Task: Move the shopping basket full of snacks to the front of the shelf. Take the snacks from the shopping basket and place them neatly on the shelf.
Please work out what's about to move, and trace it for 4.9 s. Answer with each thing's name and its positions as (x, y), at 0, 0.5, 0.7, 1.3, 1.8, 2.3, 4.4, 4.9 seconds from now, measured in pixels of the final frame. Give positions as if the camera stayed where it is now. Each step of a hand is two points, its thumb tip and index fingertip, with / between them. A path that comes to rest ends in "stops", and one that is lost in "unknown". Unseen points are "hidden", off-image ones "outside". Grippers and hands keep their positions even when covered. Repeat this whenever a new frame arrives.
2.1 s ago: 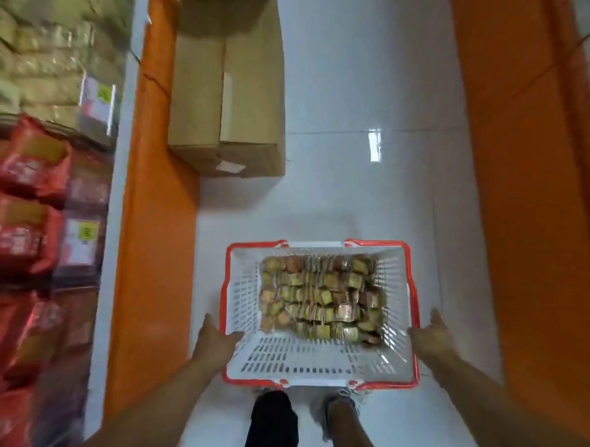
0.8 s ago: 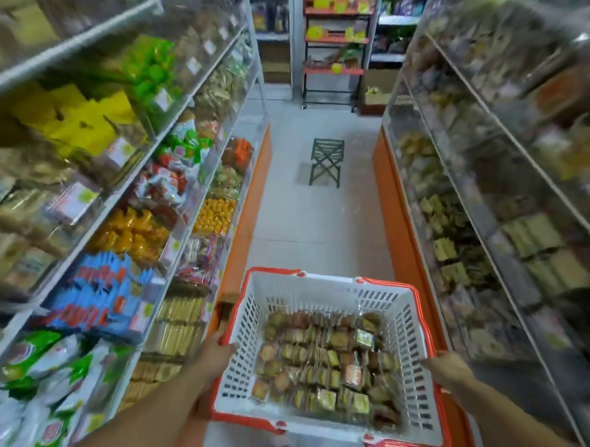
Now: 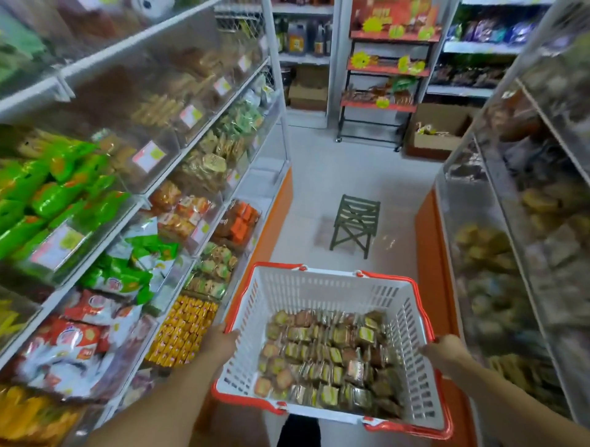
white shopping basket with red rim: (332, 348) (337, 214) (339, 184) (320, 146) (309, 145) (319, 143) (303, 208) (303, 208)
left hand: (236, 333)/(233, 329) (272, 214)/(268, 218) (280, 192)/(271, 194) (288, 177)/(286, 181) (291, 180)/(288, 183) (323, 175)/(319, 180) unknown
right hand: (425, 354)/(428, 358) (400, 210)/(401, 215) (390, 174)/(392, 176) (346, 123)/(347, 124) (327, 119)/(328, 122) (320, 121)/(321, 123) (304, 208)/(301, 210) (291, 227)/(286, 224)

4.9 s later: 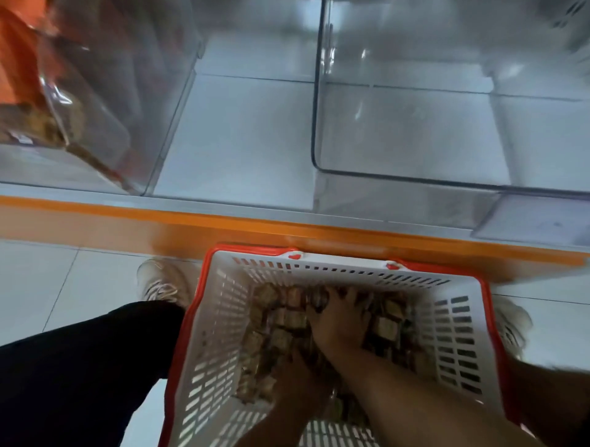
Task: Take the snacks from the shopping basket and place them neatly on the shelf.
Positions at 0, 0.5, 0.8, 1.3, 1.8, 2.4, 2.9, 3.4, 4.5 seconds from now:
bunch of small wrapped snacks: hidden hidden (332, 298) (406, 377) hidden (411, 109) (382, 62) (356, 47) (354, 30)
bunch of small wrapped snacks: hidden hidden (316, 338) (312, 320) (323, 199) (361, 49) outside (286, 14) (362, 35)
right hand: (309, 309)/(325, 287) (314, 287)/(329, 288) (325, 300)/(335, 294) (354, 387)/(370, 321) unknown

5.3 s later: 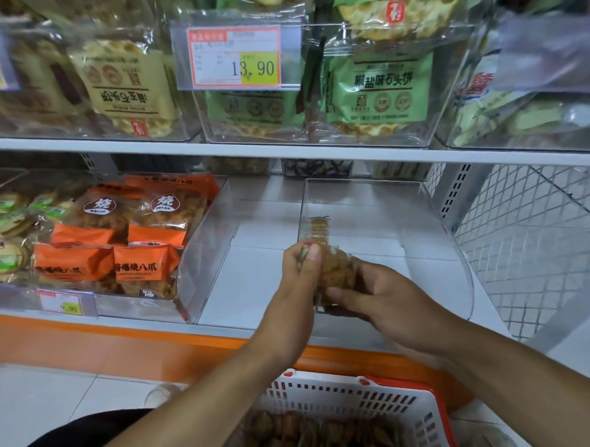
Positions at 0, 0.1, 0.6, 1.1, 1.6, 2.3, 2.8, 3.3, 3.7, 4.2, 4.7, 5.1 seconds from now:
bunch of small wrapped snacks: (332, 272) (335, 267) (338, 264) (319, 264) stops
bunch of small wrapped snacks: hidden hidden hidden hidden hidden hidden hidden hidden hidden outside (355, 374) (363, 316)
bunch of small wrapped snacks: hidden hidden hidden hidden hidden hidden hidden hidden hidden outside (307, 374) (316, 322)
left hand: (312, 237)/(322, 243) (334, 249)/(336, 239) (330, 282)/(320, 243) (340, 294)/(322, 250) unknown
right hand: (326, 289)/(313, 265) (329, 288)/(322, 253) (332, 285)/(336, 256) (321, 260)/(321, 254) (314, 272)/(325, 246) (325, 244)/(318, 238) outside outside outside outside (330, 410)/(327, 376) (334, 330)/(345, 297)

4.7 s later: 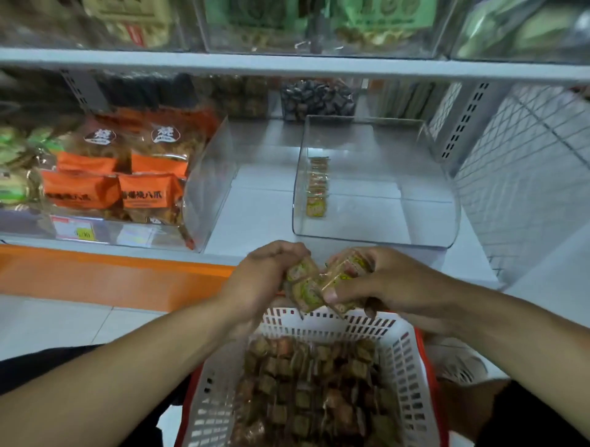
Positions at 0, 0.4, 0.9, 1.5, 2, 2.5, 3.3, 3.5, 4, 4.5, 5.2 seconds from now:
bunch of small wrapped snacks: (347, 277) (356, 227) (356, 197) (369, 168) (355, 216) (353, 208) (345, 221) (343, 223) (344, 235) (337, 242) (325, 221)
bunch of small wrapped snacks: (304, 284) (313, 234) (307, 203) (294, 188) (307, 200) (289, 176) (274, 183) (278, 186) (286, 190) (286, 192) (285, 198)
left hand: (301, 253)/(310, 259) (342, 205)/(333, 221) (335, 197)/(318, 183) (316, 190)/(296, 168) (324, 226)/(327, 188) (316, 191)/(302, 164) (305, 197)/(288, 175) (311, 200)/(292, 179) (317, 205)/(299, 184) (317, 207)/(299, 186) (318, 214)/(299, 193)
right hand: (324, 302)/(322, 281) (330, 237)/(341, 213) (364, 184)/(338, 185) (374, 159)/(360, 152) (345, 235)/(346, 201) (354, 212)/(352, 209) (355, 219)/(340, 204) (349, 224)/(353, 217) (339, 237)/(339, 214) (337, 250)/(341, 240) (326, 239)/(331, 216)

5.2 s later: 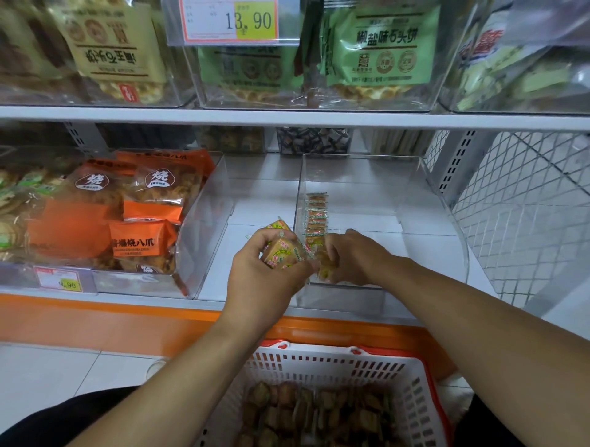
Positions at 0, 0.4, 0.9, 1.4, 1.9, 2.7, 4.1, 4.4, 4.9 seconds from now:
bunch of small wrapped snacks: (325, 263) (319, 252) (317, 257) (316, 257) hidden hidden (313, 257) stops
bunch of small wrapped snacks: (284, 249) (281, 251) (280, 252) (277, 253) (284, 249) (295, 232) (260, 217) (272, 241) (272, 228)
small yellow wrapped snacks: hidden hidden hidden hidden hidden (333, 243) (332, 221) (324, 268) (313, 278)
left hand: (319, 265)/(298, 242) (315, 264)/(296, 244) (310, 265)/(292, 245) (311, 267)/(291, 245) (298, 232)/(294, 235) (306, 234)/(307, 217) (278, 221)/(267, 201) (285, 245)/(275, 225) (264, 230)/(258, 193)
right hand: (327, 282)/(332, 258) (318, 271)/(316, 260) (313, 277)/(321, 253) (312, 271)/(320, 264) (283, 295)/(280, 233) (338, 244)/(338, 231) (328, 238)/(327, 219) (322, 280)/(324, 268) (323, 235)/(324, 223)

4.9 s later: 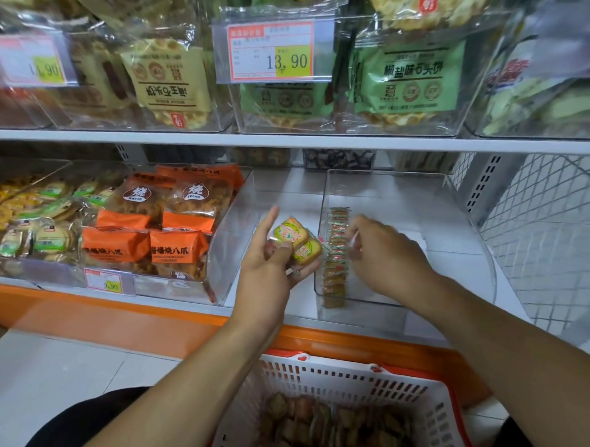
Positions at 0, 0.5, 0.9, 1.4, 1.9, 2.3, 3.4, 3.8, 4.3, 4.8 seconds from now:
bunch of small wrapped snacks: (297, 241) (357, 254) (366, 275) (339, 299) (338, 305) (337, 306) (337, 306) (337, 306) (337, 306) hidden
bunch of small wrapped snacks: hidden hidden hidden hidden hidden hidden hidden hidden (355, 411) (367, 297)
bunch of small wrapped snacks: hidden hidden hidden hidden hidden hidden hidden hidden (331, 437) (322, 328)
left hand: (291, 243)/(286, 209) (351, 275)/(307, 219) (340, 256)/(327, 229) (316, 267)/(324, 250) (318, 272)/(322, 248) (326, 272)/(313, 246) outside outside (345, 440)/(355, 435) (331, 328)/(353, 318)
right hand: (347, 250)/(348, 238) (358, 255)/(346, 238) (369, 287)/(361, 263) (353, 304)/(342, 288) (341, 291)/(342, 300) (349, 270)/(349, 278) outside outside (359, 442)/(353, 427) (354, 309)/(345, 280)

